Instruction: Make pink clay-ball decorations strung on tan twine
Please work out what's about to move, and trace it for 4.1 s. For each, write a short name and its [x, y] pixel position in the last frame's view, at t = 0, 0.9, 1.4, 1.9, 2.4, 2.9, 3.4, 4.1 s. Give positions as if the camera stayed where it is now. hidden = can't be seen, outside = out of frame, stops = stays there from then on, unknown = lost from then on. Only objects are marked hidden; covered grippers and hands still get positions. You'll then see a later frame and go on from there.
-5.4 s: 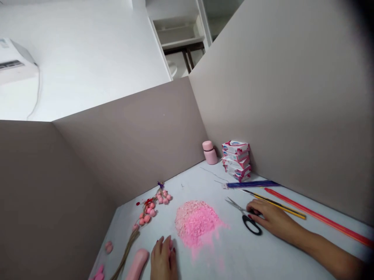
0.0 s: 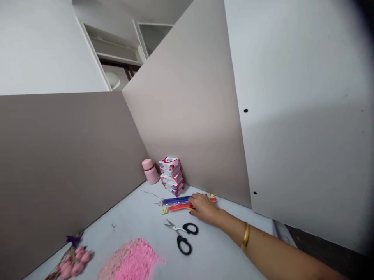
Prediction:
black-handled scissors: [182, 233] [182, 233] [179, 228] [185, 226] [184, 226] [185, 227] [188, 230] [188, 230]

